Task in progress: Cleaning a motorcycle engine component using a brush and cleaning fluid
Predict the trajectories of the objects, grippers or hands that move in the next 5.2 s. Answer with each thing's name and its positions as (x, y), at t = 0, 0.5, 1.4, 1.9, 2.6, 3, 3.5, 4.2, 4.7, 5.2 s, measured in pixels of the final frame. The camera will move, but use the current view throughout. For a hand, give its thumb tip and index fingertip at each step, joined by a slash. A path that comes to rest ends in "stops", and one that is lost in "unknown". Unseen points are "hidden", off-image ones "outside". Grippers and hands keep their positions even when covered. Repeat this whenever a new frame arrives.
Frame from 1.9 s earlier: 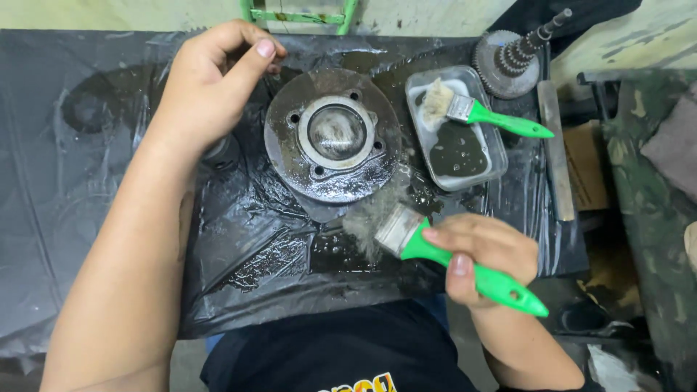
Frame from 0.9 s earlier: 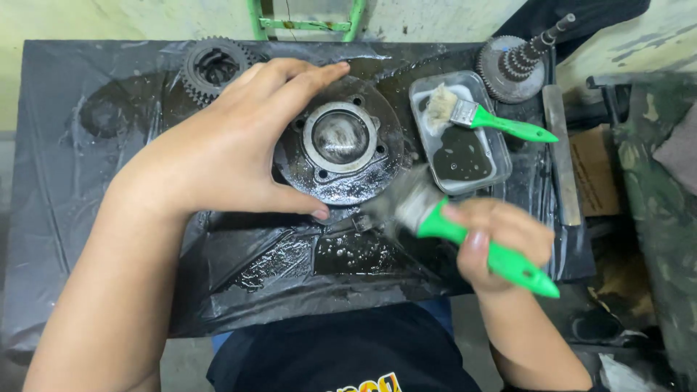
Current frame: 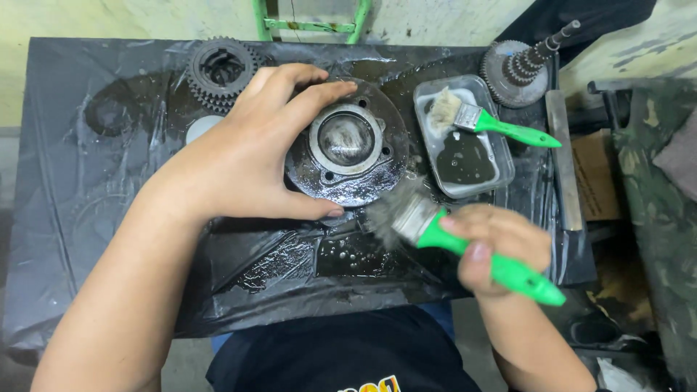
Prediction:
large green-handled brush with dirty grey bristles: (460, 240) (465, 236) (470, 233) (436, 271) (460, 250) (454, 257) (421, 282) (470, 234) (446, 264) (450, 263)
left hand: (333, 216)/(350, 86) (333, 215)/(352, 87) (343, 214)/(349, 89) (351, 220)/(349, 85) (322, 216)/(348, 83) (321, 216)/(353, 85) (327, 217)/(348, 94) (361, 214)/(327, 97) (336, 115)/(309, 57) (374, 115)/(360, 55)
right hand: (477, 234)/(451, 222) (484, 225)/(454, 215) (481, 234)/(458, 226) (455, 267)/(435, 253) (472, 249)/(454, 240) (463, 257)/(444, 243) (428, 289)/(418, 269) (481, 224)/(462, 212) (448, 260)/(432, 254) (457, 249)/(442, 249)

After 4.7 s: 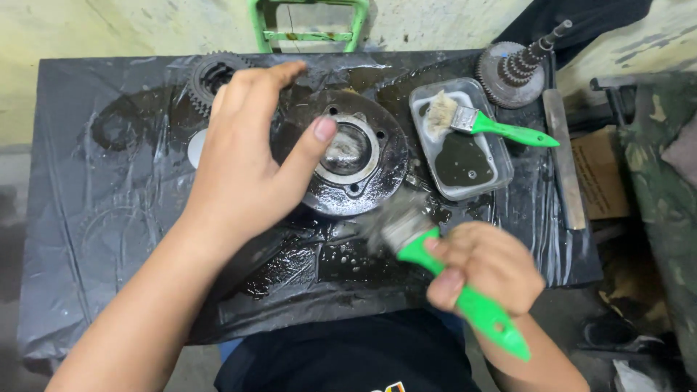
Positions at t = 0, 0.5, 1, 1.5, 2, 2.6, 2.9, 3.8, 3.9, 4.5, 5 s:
large green-handled brush with dirty grey bristles: (442, 269) (446, 268) (445, 266) (464, 252) (432, 278) (452, 262) (472, 237) (441, 271) (476, 233) (423, 284) (472, 234)
left hand: (326, 127)/(300, 71) (361, 127)/(347, 68) (379, 134)/(363, 71) (392, 145)/(379, 79) (396, 146)/(381, 80) (392, 138)/(374, 78) (388, 137)/(372, 80) (381, 137)/(374, 79) (382, 138)/(374, 79) (378, 129)/(366, 71) (377, 133)/(365, 75)
right hand: (443, 265)/(429, 259) (452, 254)/(438, 254) (449, 258)/(431, 252) (470, 244)/(449, 236) (443, 271)/(427, 258) (459, 257)/(441, 246) (491, 225)/(462, 217) (454, 260)/(437, 250) (481, 229)/(461, 231) (434, 271)/(418, 265) (482, 231)/(458, 229)

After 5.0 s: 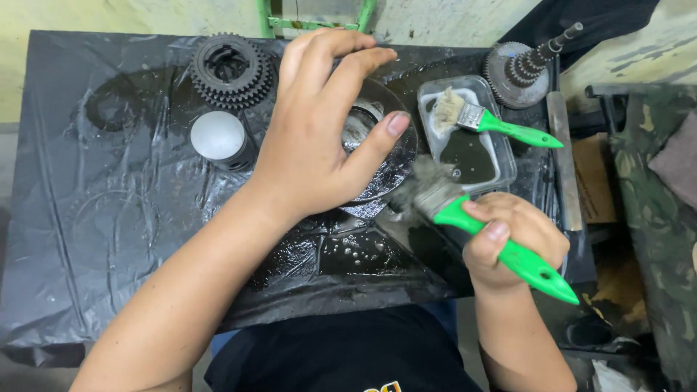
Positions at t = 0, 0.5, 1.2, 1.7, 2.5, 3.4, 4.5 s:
large green-handled brush with dirty grey bristles: (481, 229) (474, 237) (489, 228) (506, 159) (548, 131) (445, 128) (470, 119)
left hand: (401, 118)/(389, 59) (394, 118)/(386, 62) (394, 120)/(388, 63) (395, 122)/(389, 64) (380, 114)/(382, 56) (285, 79)/(321, 39) (238, 65)/(300, 28)
right hand: (493, 225)/(466, 223) (487, 231)/(463, 231) (510, 231)/(530, 200) (608, 122)/(542, 166) (684, 98)/(595, 129) (500, 31)/(454, 99) (514, 35)/(475, 102)

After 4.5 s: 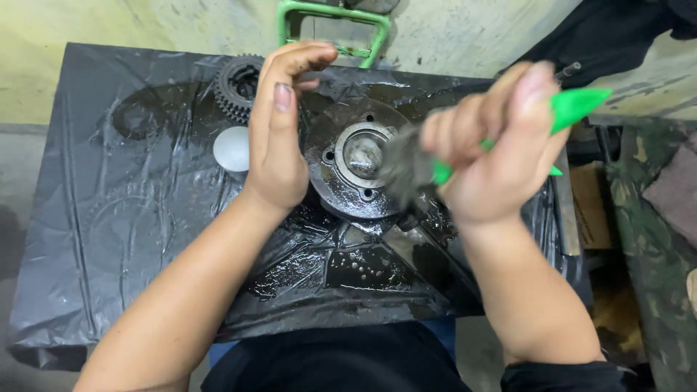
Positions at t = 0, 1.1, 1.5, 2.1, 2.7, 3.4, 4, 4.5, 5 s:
large green-handled brush with dirty grey bristles: (485, 147) (409, 101) (414, 110) (405, 90) (407, 101) (379, 105) (332, 94) (353, 83) (371, 107)
left hand: (279, 91)/(331, 58) (246, 46)/(286, 42) (224, 37)/(274, 42) (226, 35)/(276, 42) (230, 37)/(279, 46) (240, 40)/(284, 49) stops
right hand: (527, 78)/(488, 131) (403, 24)/(393, 101) (397, 46)/(405, 114) (394, 21)/(394, 75) (389, 34)/(402, 96) (363, 31)/(360, 86) (296, 33)/(300, 74) (329, 20)/(346, 68) (341, 70)/(380, 119)

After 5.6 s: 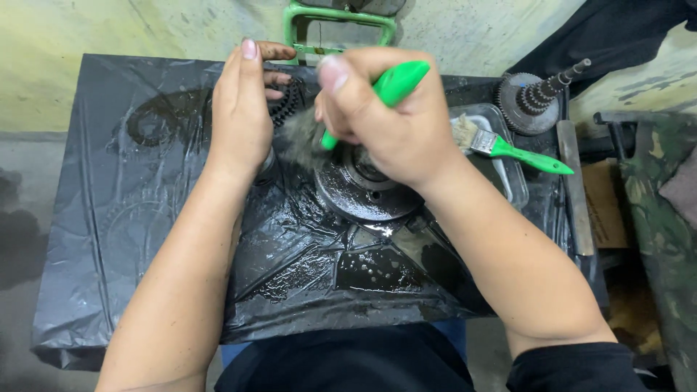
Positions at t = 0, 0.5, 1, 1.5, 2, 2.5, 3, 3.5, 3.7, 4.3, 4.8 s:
large green-handled brush with dirty grey bristles: (356, 117) (392, 100) (384, 113) (412, 102) (406, 106) (388, 125) (495, 173) (501, 161) (517, 144) (469, 84) (427, 131)
right hand: (325, 63)/(355, 132) (375, 32)/(395, 112) (363, 44)/(384, 124) (403, 36)/(410, 108) (390, 49)/(410, 116) (385, 67)/(381, 138) (504, 129)/(505, 189) (540, 111)/(524, 170) (559, 89)/(540, 151) (506, 23)/(492, 91) (424, 68)/(439, 139)

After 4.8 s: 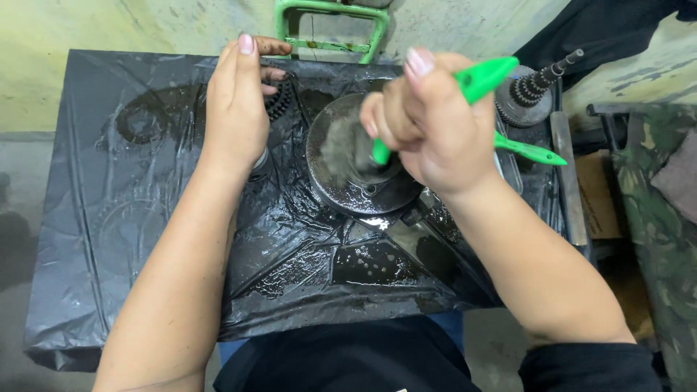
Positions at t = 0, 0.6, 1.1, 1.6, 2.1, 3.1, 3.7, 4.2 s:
large green-handled brush with dirty grey bristles: (419, 122) (438, 119) (446, 103) (410, 132) (420, 138) (447, 105) (446, 139) (535, 115)
right hand: (415, 57)/(432, 130) (430, 53)/(443, 133) (436, 44)/(440, 122) (404, 71)/(408, 136) (412, 88)/(432, 147) (449, 31)/(458, 105) (472, 74)/(461, 141) (664, 101)/(600, 129)

